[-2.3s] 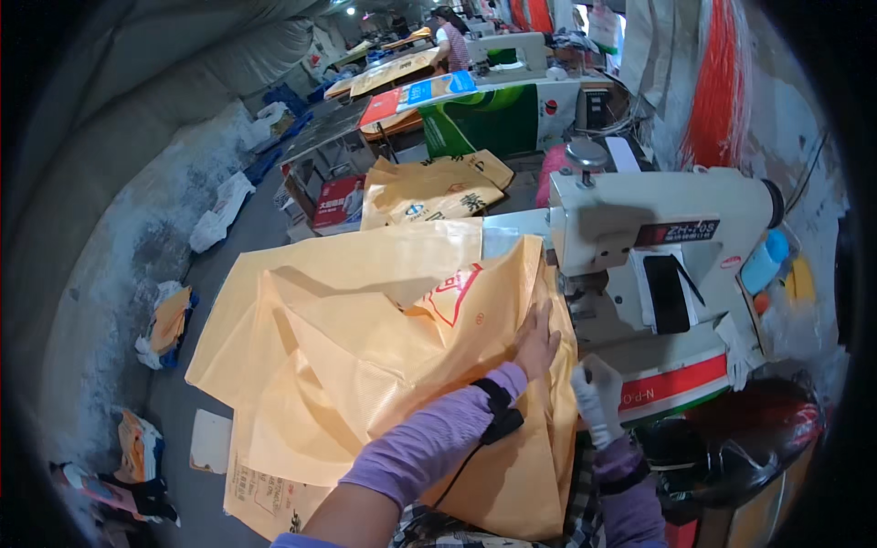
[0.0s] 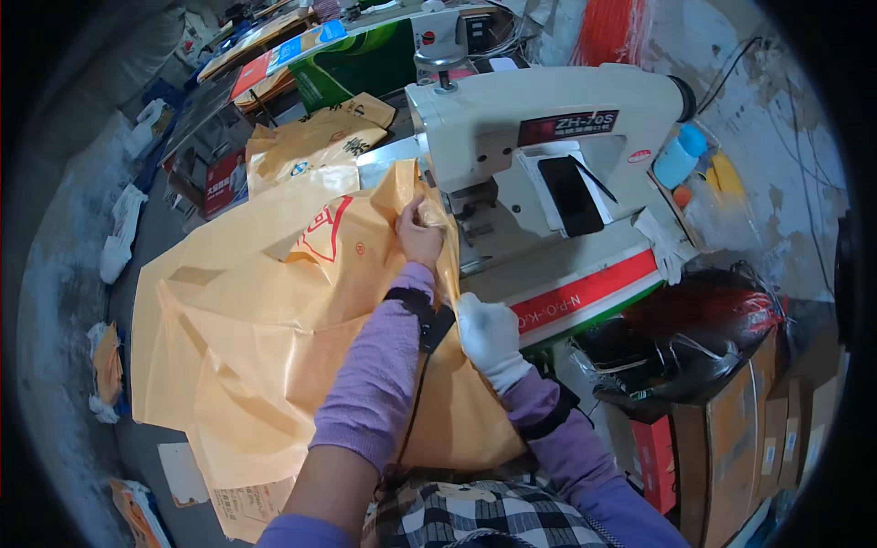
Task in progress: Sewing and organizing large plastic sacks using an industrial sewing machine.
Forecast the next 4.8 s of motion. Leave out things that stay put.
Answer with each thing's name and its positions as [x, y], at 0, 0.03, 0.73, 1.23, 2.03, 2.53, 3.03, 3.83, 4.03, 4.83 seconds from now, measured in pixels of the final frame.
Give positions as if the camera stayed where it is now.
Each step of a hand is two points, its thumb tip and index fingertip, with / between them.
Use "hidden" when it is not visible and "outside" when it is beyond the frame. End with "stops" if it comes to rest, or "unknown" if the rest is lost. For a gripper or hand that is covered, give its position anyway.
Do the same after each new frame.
orange woven plastic sack: [322, 342] [325, 342] [322, 334] [321, 333] [340, 274] [313, 322] [285, 333] [303, 316] stops
left hand: [433, 223]/[422, 194] [429, 220]/[421, 191] [444, 299]/[436, 282] [478, 321]/[475, 318] [420, 310]/[414, 296] [417, 519]/[418, 507] [393, 280]/[380, 256] [419, 294]/[414, 275] [435, 281]/[436, 257] [434, 274]/[431, 276]
right hand: [463, 310]/[469, 313] [465, 309]/[470, 311] [460, 329]/[472, 331] [480, 299]/[483, 291] [465, 279]/[465, 243] [484, 363]/[483, 335] [470, 442]/[466, 433] [477, 279]/[480, 267] [468, 307]/[468, 292] [487, 289]/[487, 250]

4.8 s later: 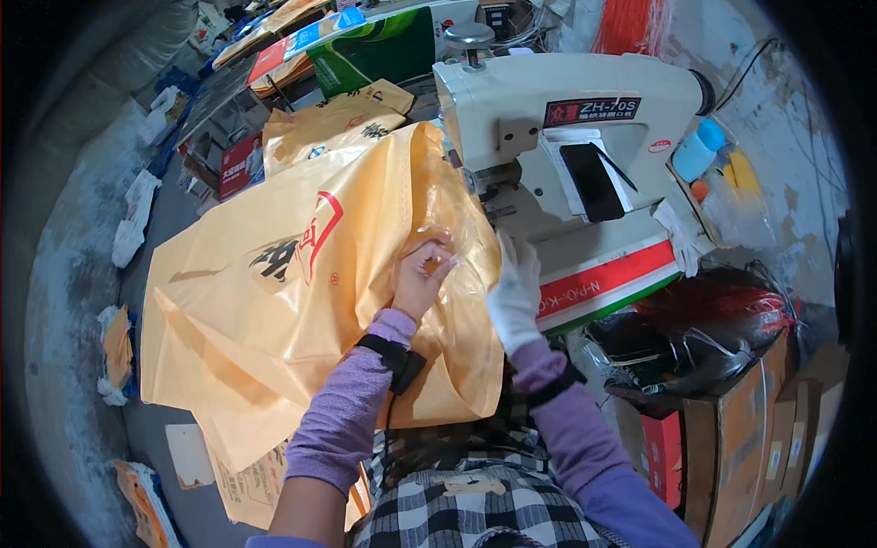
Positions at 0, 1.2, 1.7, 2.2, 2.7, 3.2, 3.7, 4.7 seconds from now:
orange woven plastic sack: [318, 295] [335, 320] [341, 318] [363, 272] [301, 271] [221, 311] [201, 418] [267, 499]
left hand: [451, 254]/[447, 256] [483, 309]/[483, 279] [475, 303]/[483, 287] [386, 213]/[370, 209] [266, 414]/[233, 371] [98, 310]/[95, 304] [153, 510]/[147, 497] outside
right hand: [503, 270]/[504, 230] [496, 431]/[498, 421] [500, 430]/[506, 424] [499, 328]/[506, 322] [403, 353]/[396, 347] [505, 231]/[502, 220] [385, 447]/[382, 444] [372, 371]/[355, 362]

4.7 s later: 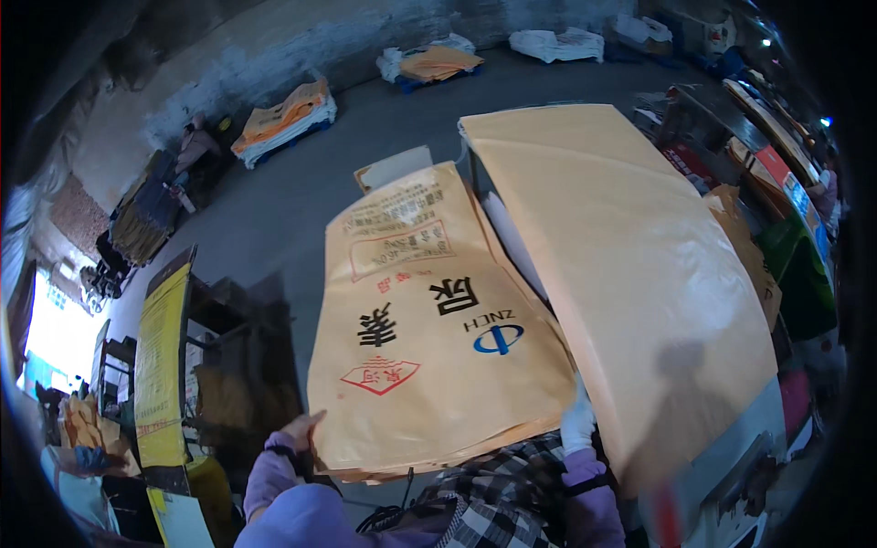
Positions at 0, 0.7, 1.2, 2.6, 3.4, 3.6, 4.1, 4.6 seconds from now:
orange woven plastic sack: [425, 322] [457, 338] [490, 340] stops
orange woven plastic sack: [630, 267] [630, 267] [638, 300] [628, 301] [588, 337] [601, 341] [594, 337] [634, 334]
left hand: [330, 409]/[337, 412] [332, 393]/[324, 390] [624, 482]/[653, 456] [635, 457]/[621, 455] [454, 443]/[491, 444] [455, 437]/[488, 433] [408, 415]/[424, 420] [778, 329]/[785, 335]
right hand: [578, 407]/[585, 387] [572, 418]/[586, 412] [599, 496]/[624, 485] [601, 497]/[611, 481] [696, 487]/[710, 489] [710, 515]/[723, 521] [720, 495]/[730, 489] outside/[649, 544]

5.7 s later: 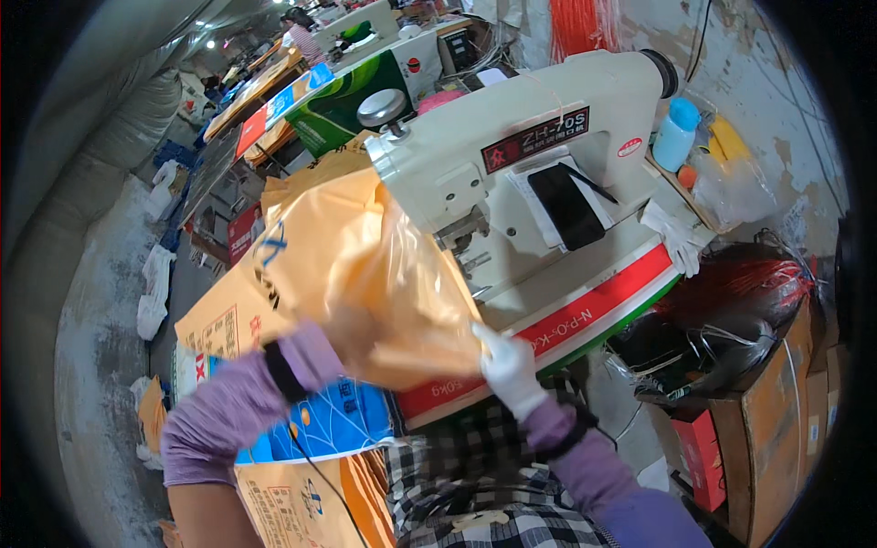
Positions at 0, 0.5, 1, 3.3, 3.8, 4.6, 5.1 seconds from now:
orange woven plastic sack: [343, 281] [354, 354] [362, 357] [334, 304] [309, 300] [332, 368] [340, 369]
left hand: [364, 374]/[393, 337] [454, 490]/[463, 491] [490, 495]/[487, 484] [263, 268]/[275, 238] [121, 355]/[116, 349] [427, 278]/[424, 260] [417, 445]/[419, 429]
right hand: [484, 346]/[476, 327] [445, 408]/[435, 401] [502, 474]/[506, 435] [509, 329]/[513, 324] [394, 444]/[390, 420] [475, 489]/[485, 484] [512, 450]/[515, 448]

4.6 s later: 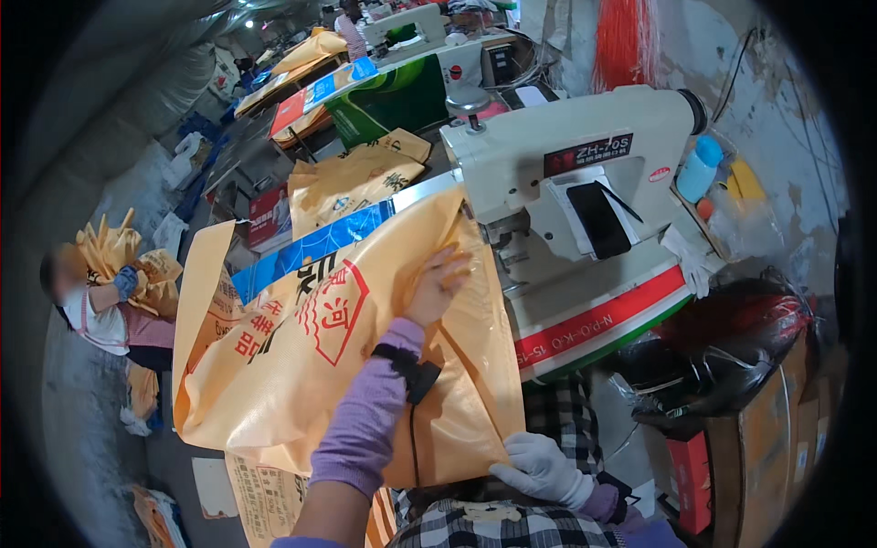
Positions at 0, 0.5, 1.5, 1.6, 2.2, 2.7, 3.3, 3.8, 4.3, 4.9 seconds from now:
orange woven plastic sack: [349, 349] [363, 344] [279, 375] [277, 381] [253, 408] [270, 525] [313, 497] [291, 523] [285, 494] [285, 494]
left hand: [457, 271]/[455, 254] [437, 428]/[440, 412] [228, 517]/[240, 487] [245, 525]/[256, 491] outside outside outside outside outside/[359, 547] [338, 521]/[335, 511]
right hand: [494, 472]/[502, 468] [525, 440]/[527, 438] [427, 469]/[411, 458] [433, 452]/[417, 439] [377, 305]/[364, 300] [333, 446]/[313, 443] [439, 397]/[425, 390] [403, 414]/[383, 402] [394, 432]/[380, 426] [395, 468]/[390, 460]

